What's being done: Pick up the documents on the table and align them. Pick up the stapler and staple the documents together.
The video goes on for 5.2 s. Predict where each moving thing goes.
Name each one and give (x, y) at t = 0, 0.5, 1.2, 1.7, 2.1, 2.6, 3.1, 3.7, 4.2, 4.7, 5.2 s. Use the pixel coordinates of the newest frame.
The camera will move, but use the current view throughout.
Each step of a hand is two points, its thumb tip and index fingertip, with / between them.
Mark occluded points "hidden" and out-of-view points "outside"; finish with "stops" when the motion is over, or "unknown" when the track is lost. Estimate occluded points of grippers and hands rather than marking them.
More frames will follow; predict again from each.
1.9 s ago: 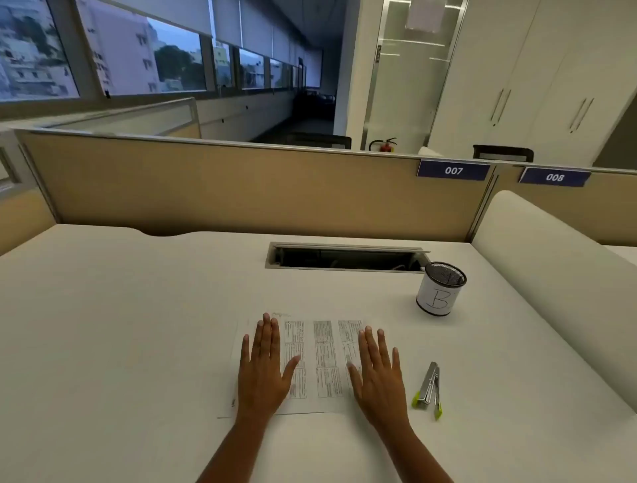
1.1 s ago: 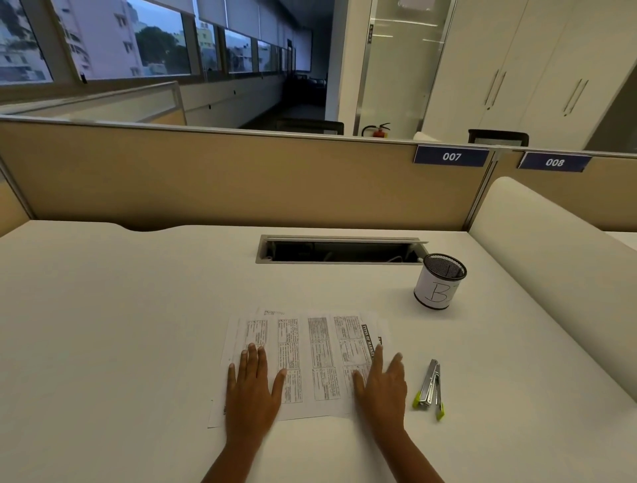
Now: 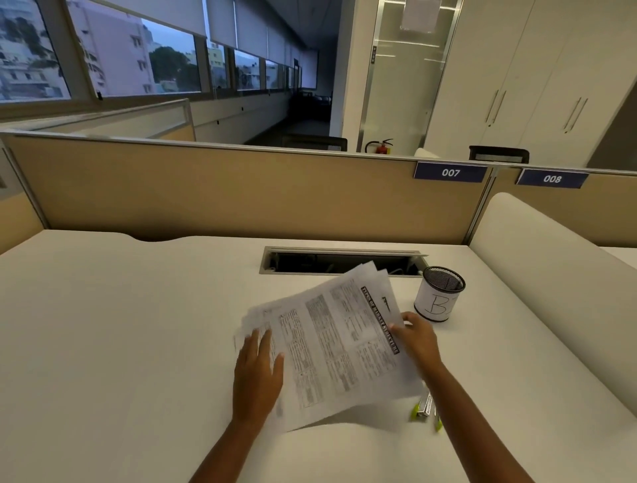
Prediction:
stack of printed documents: (328, 347) (337, 353) (359, 330) (311, 316) (310, 333) (309, 345) (310, 360) (321, 333) (336, 321) (344, 328) (332, 371)
silver and green stapler: (426, 407) (426, 407) (426, 407) (426, 407) (426, 407) (421, 408) (340, 365) (343, 365) (327, 372) (326, 367) (334, 364)
left hand: (281, 352)/(267, 327) (319, 252)/(319, 247) (272, 233)/(287, 243) (281, 266)/(278, 265) (280, 283)/(278, 281) (281, 294)/(280, 296) (299, 298)/(299, 299) (308, 301)/(308, 297) (306, 304)/(299, 303) (310, 300)/(303, 300) (308, 298)/(308, 301)
right hand: (390, 325)/(388, 322) (381, 263)/(380, 268) (397, 264)/(402, 256) (341, 354)/(332, 339) (404, 368)/(418, 349) (407, 384)/(408, 389) (324, 318)/(305, 334) (328, 306)/(313, 323) (318, 305)/(307, 323) (318, 302)/(307, 324) (319, 309)/(313, 326)

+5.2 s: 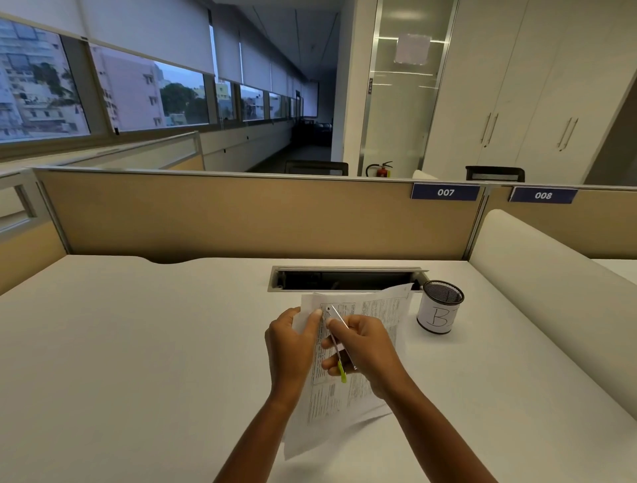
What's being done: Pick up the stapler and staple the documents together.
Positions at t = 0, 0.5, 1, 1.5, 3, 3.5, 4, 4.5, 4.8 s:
stack of printed documents: (338, 373) (340, 371) (329, 362) (352, 357) (342, 393) (344, 396) (352, 383) (350, 395) (347, 392)
silver and green stapler: (338, 343) (349, 335) (359, 327) (401, 285) (344, 329) (336, 325) (359, 320) (346, 323) (339, 321)
left hand: (316, 308)/(315, 310) (316, 308)/(311, 321) (318, 306)/(318, 310) (301, 326)/(299, 330) (321, 308)/(319, 312) (323, 313)/(325, 319) (325, 307)/(329, 311) stops
right hand: (325, 316)/(320, 331) (330, 315)/(330, 330) (337, 310)/(334, 325) (384, 273)/(383, 287) (328, 336)/(327, 309) (332, 382)/(332, 344) (340, 322)/(337, 308) (334, 358)/(332, 330) (338, 359)/(336, 326)

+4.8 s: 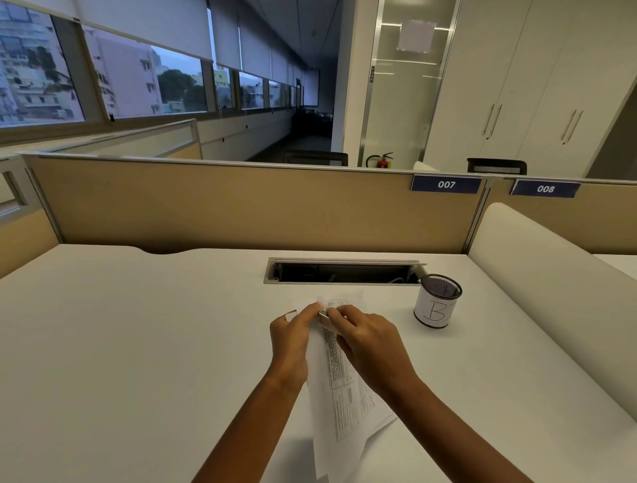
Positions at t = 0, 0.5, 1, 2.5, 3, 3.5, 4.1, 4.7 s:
stack of printed documents: (340, 388) (346, 372) (347, 372) (347, 383) (345, 383) (347, 396) (348, 399) (351, 383)
silver and green stapler: (327, 322) (345, 329) (340, 309) (351, 323) (351, 325) (339, 324) (331, 326) (353, 322)
left hand: (317, 299)/(319, 306) (315, 290)/(322, 295) (319, 295)/(323, 299) (324, 302)/(326, 306) (324, 300)/(330, 308) (321, 300)/(323, 309) (325, 303)/(328, 310) (324, 299)/(333, 304)
right hand: (332, 354)/(330, 321) (332, 336)/(332, 314) (325, 306)/(330, 297) (338, 326)/(343, 314) (337, 323)/(341, 307) (330, 348)/(334, 322) (335, 373)/(334, 334) (340, 321)/(342, 301)

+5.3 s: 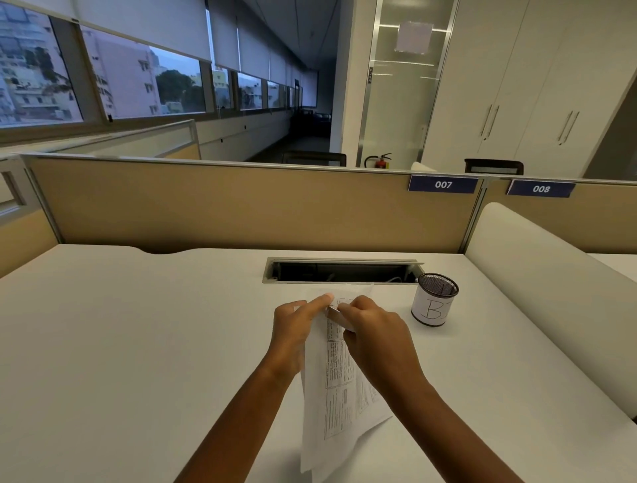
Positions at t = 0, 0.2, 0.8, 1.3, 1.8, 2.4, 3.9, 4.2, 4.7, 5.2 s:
stack of printed documents: (338, 383) (338, 387) (340, 387) (329, 355) (331, 350) (331, 358) (328, 362) (327, 360) (329, 367) (347, 378)
silver and green stapler: (338, 318) (331, 311) (326, 319) (331, 355) (356, 355) (348, 355) (352, 334) (352, 332) (389, 293) (346, 324)
left hand: (327, 290)/(330, 303) (325, 289)/(325, 303) (323, 293)/(325, 304) (313, 306)/(311, 311) (315, 328)/(311, 324) (309, 322)/(301, 317) (324, 311)/(317, 311) (324, 309)/(315, 305) (321, 330)/(316, 322) (321, 320)/(316, 314)
right hand: (329, 318)/(327, 292) (327, 356)/(337, 320) (327, 363)/(328, 327) (305, 360)/(321, 310) (332, 339)/(336, 334) (323, 337)/(326, 329) (329, 314)/(336, 325) (331, 315)/(336, 322) (375, 278)/(374, 284) (322, 318)/(334, 307)

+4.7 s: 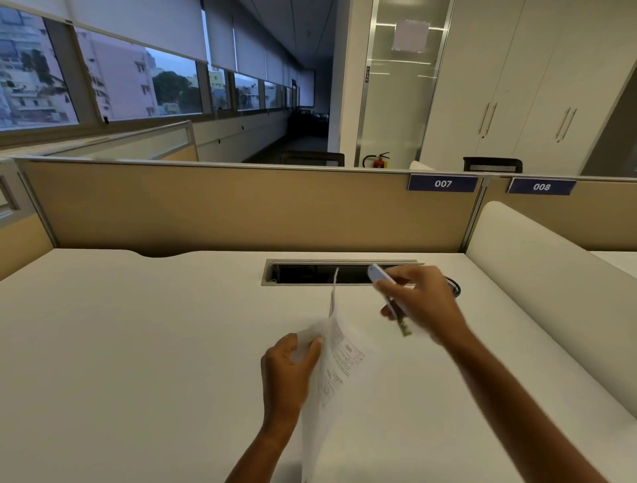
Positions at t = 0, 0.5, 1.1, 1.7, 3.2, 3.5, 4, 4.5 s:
stack of printed documents: (330, 373) (349, 386) (344, 387) (343, 369) (298, 286) (296, 287) (284, 284) (289, 286)
silver and green stapler: (390, 297) (349, 330) (358, 349) (355, 346) (341, 312) (342, 312) (347, 311) (347, 310)
left hand: (321, 336)/(316, 327) (321, 325)/(316, 319) (316, 318)/(315, 315) (323, 314)/(314, 307) (311, 284)/(309, 279) (311, 283)/(309, 280) (312, 278)/(306, 277) (315, 279)/(308, 275)
right hand: (376, 282)/(375, 288) (322, 323)/(335, 312) (334, 331)/(337, 344) (329, 324)/(330, 339) (322, 290)/(312, 299) (325, 290)/(315, 299) stops

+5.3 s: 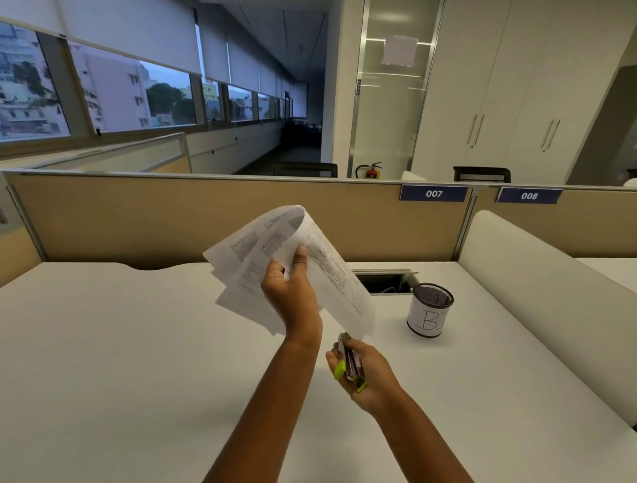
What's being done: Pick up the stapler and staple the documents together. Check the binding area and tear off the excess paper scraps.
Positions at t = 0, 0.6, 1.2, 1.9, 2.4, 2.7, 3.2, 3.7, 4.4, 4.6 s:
stack of printed documents: (299, 267) (309, 303) (335, 316) (344, 337) (329, 347) (331, 361) (334, 369) (332, 371) (325, 372) (324, 373)
silver and green stapler: (350, 362) (412, 385) (439, 416) stops
left hand: (303, 246)/(297, 238) (290, 277)/(283, 266) (300, 274)/(295, 261) (303, 255)/(305, 255) (311, 267)/(314, 273) (309, 270)/(311, 277) (317, 268)/(324, 274) (318, 266)/(329, 275) (315, 278)/(320, 274) (316, 280)/(320, 275)
right hand: (339, 342)/(332, 349) (415, 389)/(410, 370) (362, 345)/(384, 308) (386, 292)/(387, 283) (322, 284)/(319, 273) (318, 284)/(319, 278) (326, 284)/(333, 282) (325, 285)/(331, 275) (319, 278)/(323, 272) (318, 278)/(322, 272)

